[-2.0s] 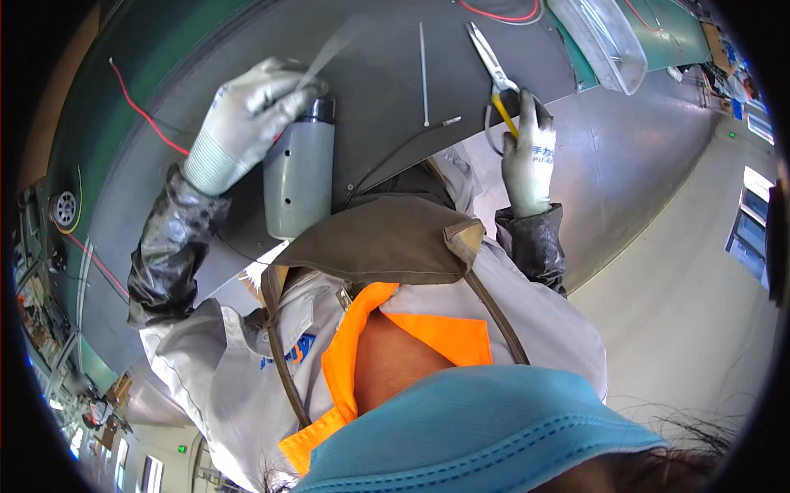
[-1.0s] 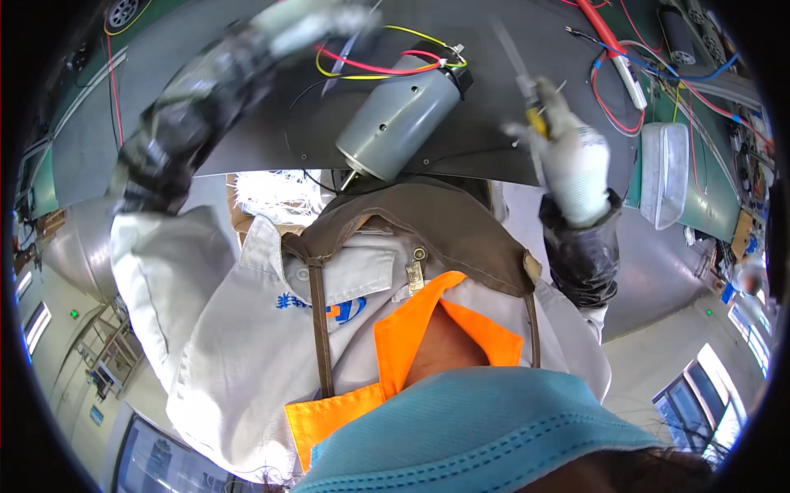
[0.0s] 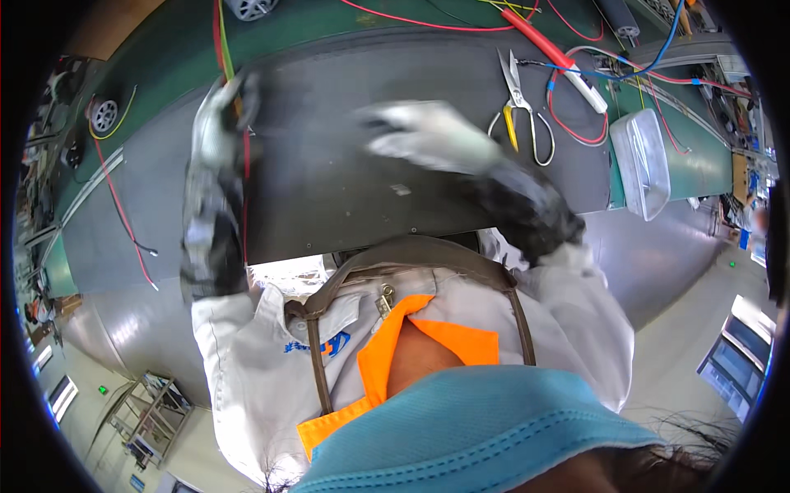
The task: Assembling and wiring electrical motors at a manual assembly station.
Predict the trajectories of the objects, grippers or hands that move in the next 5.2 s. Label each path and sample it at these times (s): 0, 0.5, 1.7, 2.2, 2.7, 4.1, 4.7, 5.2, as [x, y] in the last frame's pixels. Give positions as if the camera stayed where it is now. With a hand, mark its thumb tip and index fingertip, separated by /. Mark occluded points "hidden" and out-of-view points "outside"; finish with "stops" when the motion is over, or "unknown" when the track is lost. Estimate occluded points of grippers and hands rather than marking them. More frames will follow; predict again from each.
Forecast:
blue test lead with clip: [605, 75] [511, 153] [510, 242] [519, 236] [522, 232] [516, 137] [522, 154] [633, 108]
red and white test probe: [558, 58] [558, 58] [558, 58] [558, 58] [558, 58] outside [576, 67] [590, 82]
left hand: [233, 78]/[242, 69] [332, 257]/[342, 240] [379, 133]/[386, 126] [387, 131]/[393, 126] [394, 136]/[396, 132] [308, 125]/[341, 127] [339, 132]/[356, 121] [167, 179]/[125, 187]
right hand: [373, 147]/[370, 124] [459, 172]/[452, 163] [419, 185]/[413, 140] [427, 188]/[422, 143] [428, 188]/[420, 150] outside [604, 112]/[597, 78] [467, 73]/[470, 60]

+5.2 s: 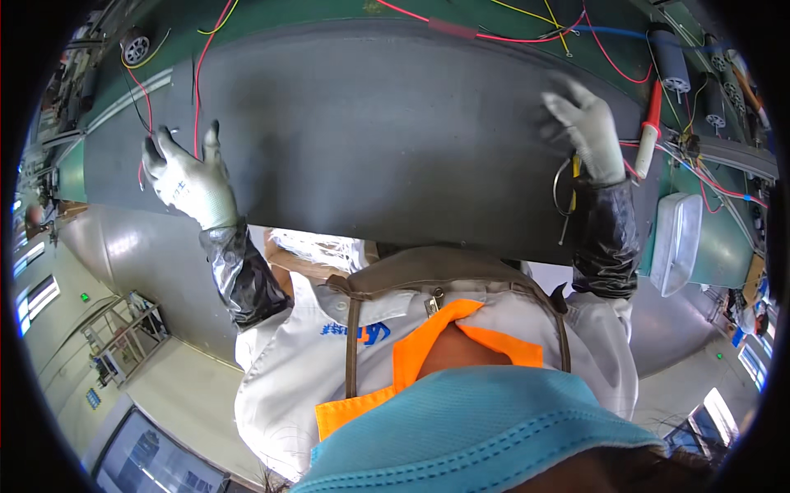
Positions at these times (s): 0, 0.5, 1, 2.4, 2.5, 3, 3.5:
grey cylindrical motor with wires: hidden outside [399, 146] [436, 177] [440, 189] [463, 219] [457, 217]
white zip tie: [564, 227] [564, 227] [564, 227] [567, 230] [556, 240] [470, 199] [494, 159]
left hand: [209, 121]/[162, 121] outside [376, 141]/[369, 143] [415, 118]/[407, 132] [428, 138]/[409, 150] [449, 187]/[451, 179] [466, 164]/[465, 157]
right hand: [544, 89]/[546, 76] outside [451, 187]/[434, 136] [563, 265]/[567, 254] [564, 266]/[571, 254] [485, 222]/[478, 209] [514, 170]/[511, 150]

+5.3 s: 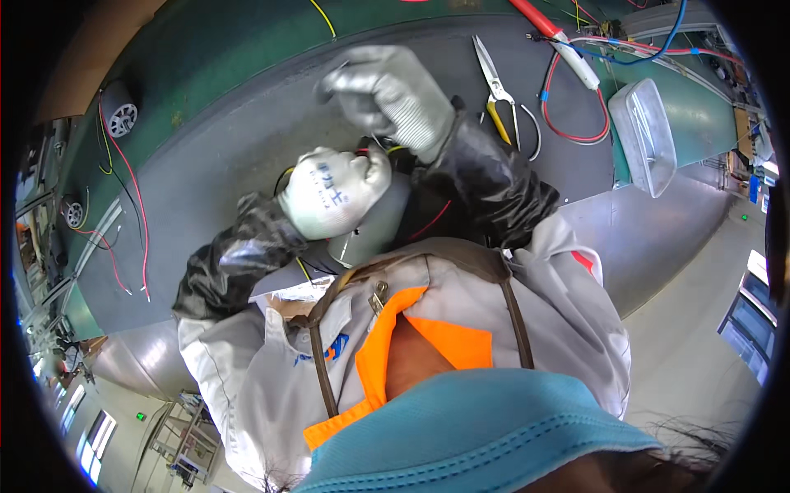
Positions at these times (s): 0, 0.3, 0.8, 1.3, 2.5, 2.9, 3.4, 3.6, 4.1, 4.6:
yellow-handled scissors: [499, 94] [493, 89] [527, 156] [481, 129] [519, 104] stops
grey cylindrical motor with wires: [373, 216] [375, 206] [375, 214] [355, 247] stops
blue test lead with clip: [623, 59] [623, 59] [623, 59] [623, 59] [586, 72] [509, 282] [492, 289] [486, 282] [491, 283] [493, 178]
red and white test probe: [554, 36] [554, 36] [554, 36] [554, 36] [554, 36] [554, 36] [554, 36] [554, 36] [554, 36] [531, 21]
white zip tie: [374, 139] [387, 87] [379, 112] [299, 236] hidden hidden hidden hidden hidden hidden
left hand: [361, 191]/[373, 151] [385, 145]/[378, 114] [338, 86]/[366, 75] [275, 194]/[327, 174] [306, 286]/[314, 275] [340, 205]/[356, 185] [363, 165]/[383, 152] [355, 169]/[377, 153] [380, 164]/[398, 160] [336, 154]/[357, 138]
right hand: [338, 86]/[328, 94] [502, 143]/[504, 110] [519, 200]/[516, 144] [481, 161]/[487, 110] [519, 106]/[510, 99] [426, 217]/[393, 181] [423, 189]/[413, 144] [418, 186]/[407, 148] [420, 190]/[412, 148] [559, 47]/[566, 23]

